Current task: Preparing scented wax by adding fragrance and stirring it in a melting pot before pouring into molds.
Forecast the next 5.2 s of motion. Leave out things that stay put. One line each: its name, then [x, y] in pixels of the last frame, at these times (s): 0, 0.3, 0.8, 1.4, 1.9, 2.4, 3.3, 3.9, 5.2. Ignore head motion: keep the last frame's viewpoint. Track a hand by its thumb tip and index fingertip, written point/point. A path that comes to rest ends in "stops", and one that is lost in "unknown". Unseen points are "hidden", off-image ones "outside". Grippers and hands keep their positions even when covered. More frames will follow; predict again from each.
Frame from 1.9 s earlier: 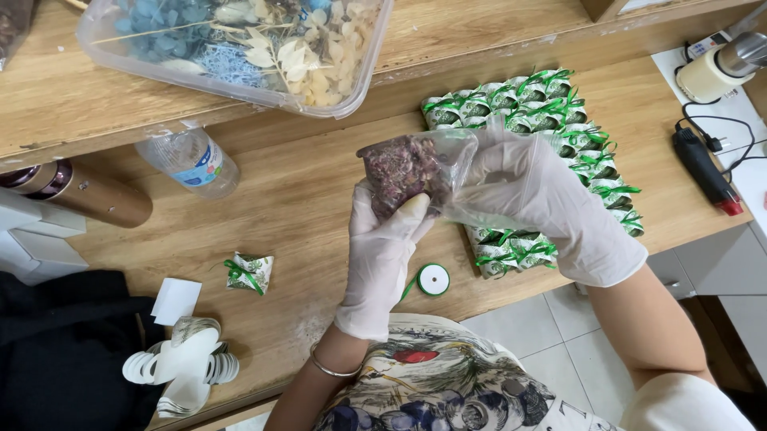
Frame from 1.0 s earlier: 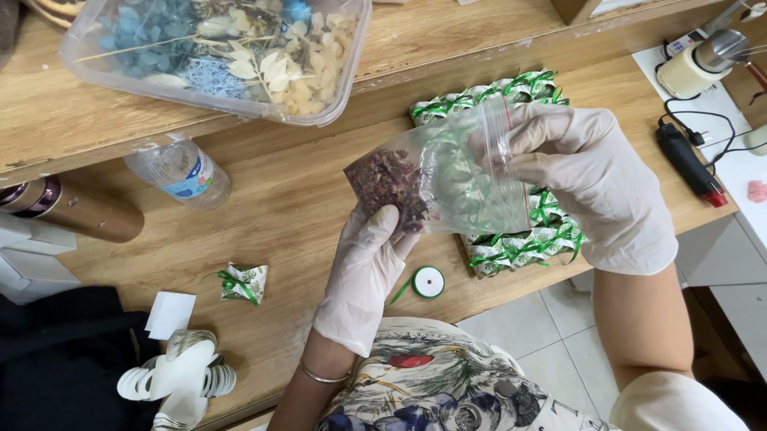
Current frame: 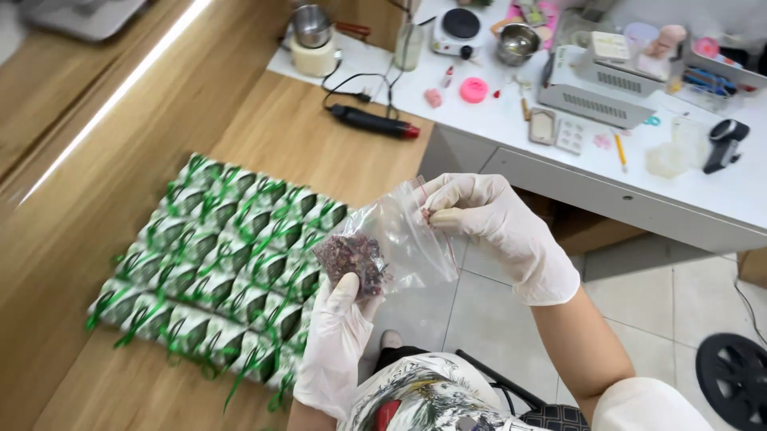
zip bag of dried rose petals: [383, 245] [452, 182] [457, 109] [430, 80] [454, 58] outside [479, 45] [430, 305] outside
pinch of dried rose petals: [427, 214] [510, 142] [563, 55] [520, 66] [496, 72] hidden hidden hidden hidden
left hand: [350, 279]/[350, 254] [422, 200]/[421, 186] [432, 122]/[432, 121] [420, 84]/[414, 83] [444, 61]/[438, 62] outside [458, 56]/[449, 43] [435, 313]/[422, 313] outside
right hand: [433, 226]/[430, 215] [516, 150]/[513, 146] [566, 59]/[562, 61] [501, 83]/[500, 88] [507, 70]/[503, 77] outside [473, 6]/[461, 16] [392, 277]/[373, 274] outside

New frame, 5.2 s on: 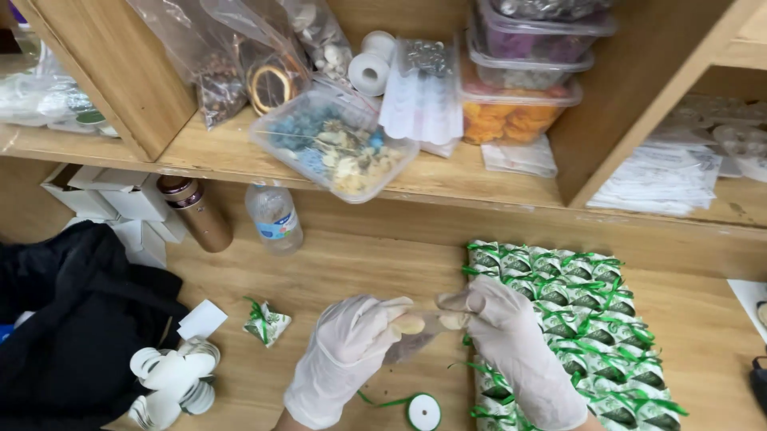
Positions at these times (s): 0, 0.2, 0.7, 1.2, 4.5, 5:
zip bag of dried rose petals: [419, 333] [379, 329] [507, 215] [566, 264] [325, 2] [325, 2]
clear box of blue and cream dried flowers: [336, 144] [336, 144] [320, 133] [269, 103] [525, 16] [515, 27]
clear box of purple dried flowers: [539, 36] [539, 36] [539, 36] [539, 36] outside outside
clear bag of small metal pieces: [545, 7] [545, 7] [545, 7] [545, 7] outside outside
left hand: [400, 324]/[400, 303] [373, 319]/[364, 289] [335, 201]/[351, 150] [288, 169]/[292, 110] [481, 44]/[510, 4] [491, 40]/outside
right hand: [447, 319]/[447, 306] [428, 320]/[422, 306] [584, 204]/[585, 201] [671, 248]/[670, 251] outside outside

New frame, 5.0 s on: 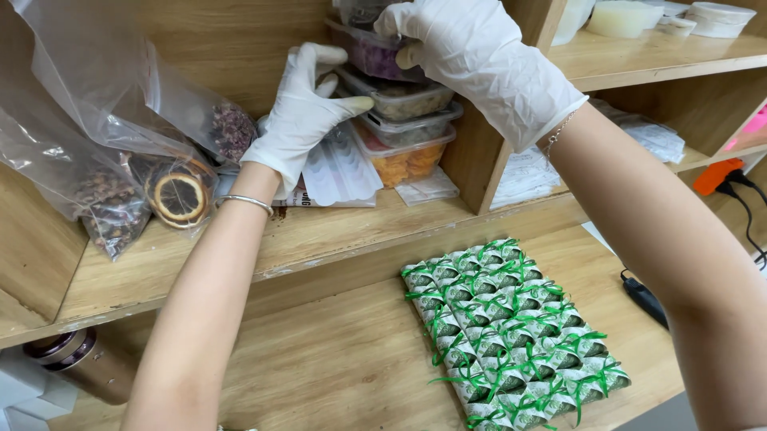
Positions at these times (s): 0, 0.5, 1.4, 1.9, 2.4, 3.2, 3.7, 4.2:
clear box of purple dried flowers: [381, 51] [410, 73] hidden hidden hidden hidden hidden hidden
clear bag of small metal pieces: [362, 12] [410, 25] hidden hidden hidden hidden hidden hidden
left hand: [368, 105]/[346, 63] [384, 140]/[344, 78] outside outside outside outside outside outside
right hand: [404, 63]/[385, 32] [414, 103]/[411, 35] outside outside outside outside outside outside

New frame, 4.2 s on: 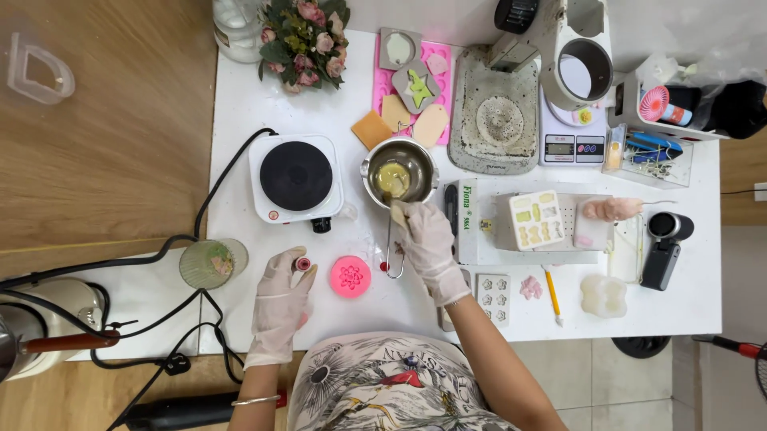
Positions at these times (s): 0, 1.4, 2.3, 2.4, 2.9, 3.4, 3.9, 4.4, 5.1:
small white dropper bottle with red neck: [302, 263] [311, 255] [313, 248] [314, 249] [314, 248] [316, 248] [320, 249] [318, 249] [324, 252]
long gold spoon: [392, 201] [409, 194] [401, 205] [401, 195] [397, 203] [406, 197] [400, 190] [400, 187] [404, 191]
left hand: [313, 272]/[303, 253] [324, 265]/[313, 242] [327, 263]/[312, 239] [328, 263]/[313, 238] [328, 263]/[315, 237] [327, 266]/[315, 238] stops
right hand: [397, 209]/[400, 200] [406, 194]/[411, 194] [405, 198]/[409, 200] [403, 197]/[407, 197] [398, 199]/[404, 204] [399, 196]/[406, 200] [399, 190]/[405, 192] [400, 184]/[404, 182] [402, 188]/[406, 190]

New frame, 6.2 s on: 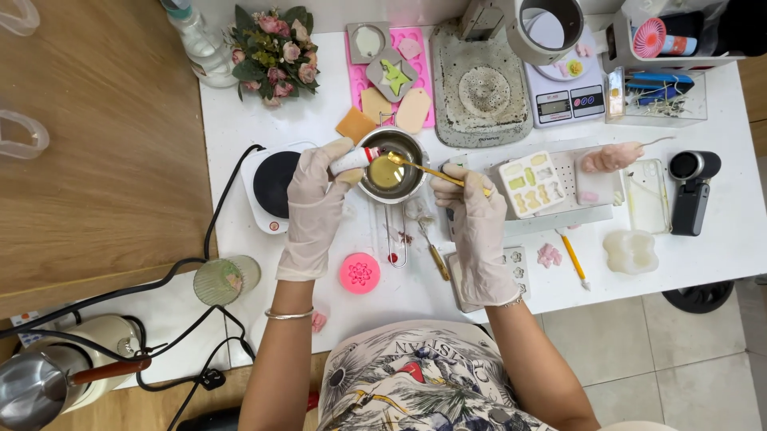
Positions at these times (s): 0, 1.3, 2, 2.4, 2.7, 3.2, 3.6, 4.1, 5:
small white dropper bottle with red neck: [354, 160] [356, 121] [357, 122] [357, 122] [357, 122] [347, 125] [314, 174] [307, 257] [300, 269]
long gold spoon: [434, 174] [430, 143] [432, 143] [432, 143] [433, 143] [429, 145] [418, 161] [403, 172] [401, 172]
left hand: [359, 174]/[346, 145] [329, 143]/[346, 110] [328, 143]/[348, 110] [328, 144]/[347, 109] [330, 145]/[348, 109] [338, 145]/[340, 111] [323, 192]/[302, 169] [319, 269]/[310, 250] [311, 280]/[294, 260]
right hand: [473, 175]/[449, 170] [477, 138]/[447, 138] [481, 136]/[449, 136] [481, 138]/[449, 137] [481, 138]/[451, 137] [478, 140]/[448, 139] [454, 157]/[433, 156] [430, 168]/[420, 170] [432, 169]/[419, 170]

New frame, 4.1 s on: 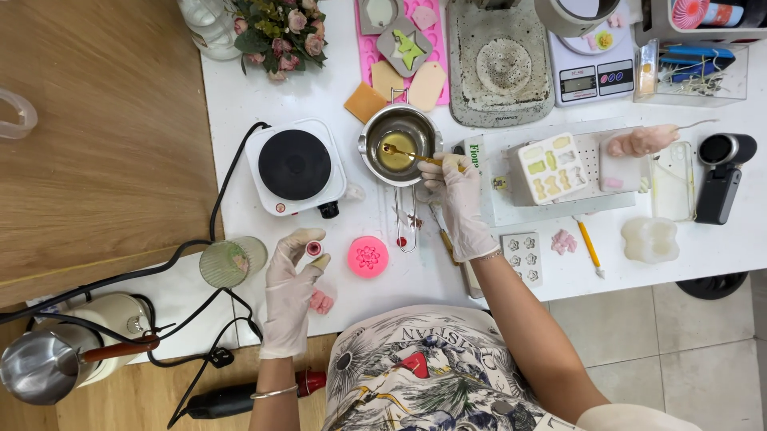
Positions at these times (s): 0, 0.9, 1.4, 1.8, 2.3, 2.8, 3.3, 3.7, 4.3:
long gold spoon: [419, 157] [417, 158] [425, 147] [477, 137] [487, 135] [483, 137] [482, 141] [485, 134] [463, 143]
steel melting pot with wire handle: [399, 145] [399, 145] [399, 145] [414, 144] [416, 138] [410, 143] [403, 151] [394, 149] [393, 146]
left hand: [325, 259]/[316, 237] [316, 264]/[299, 243] [335, 269]/[315, 246] [434, 226]/[410, 207] [419, 202]/[422, 213] [411, 216]/[415, 234] [403, 232]/[408, 251] [397, 236]/[403, 256] [397, 236]/[401, 255]
right hand: [449, 155]/[438, 156] [451, 156]/[437, 157] [469, 149]/[452, 148] [531, 147]/[511, 140] [544, 149]/[523, 140] [540, 147]/[519, 141] [539, 146]/[518, 141] [544, 148]/[523, 137] [519, 146]/[498, 142]

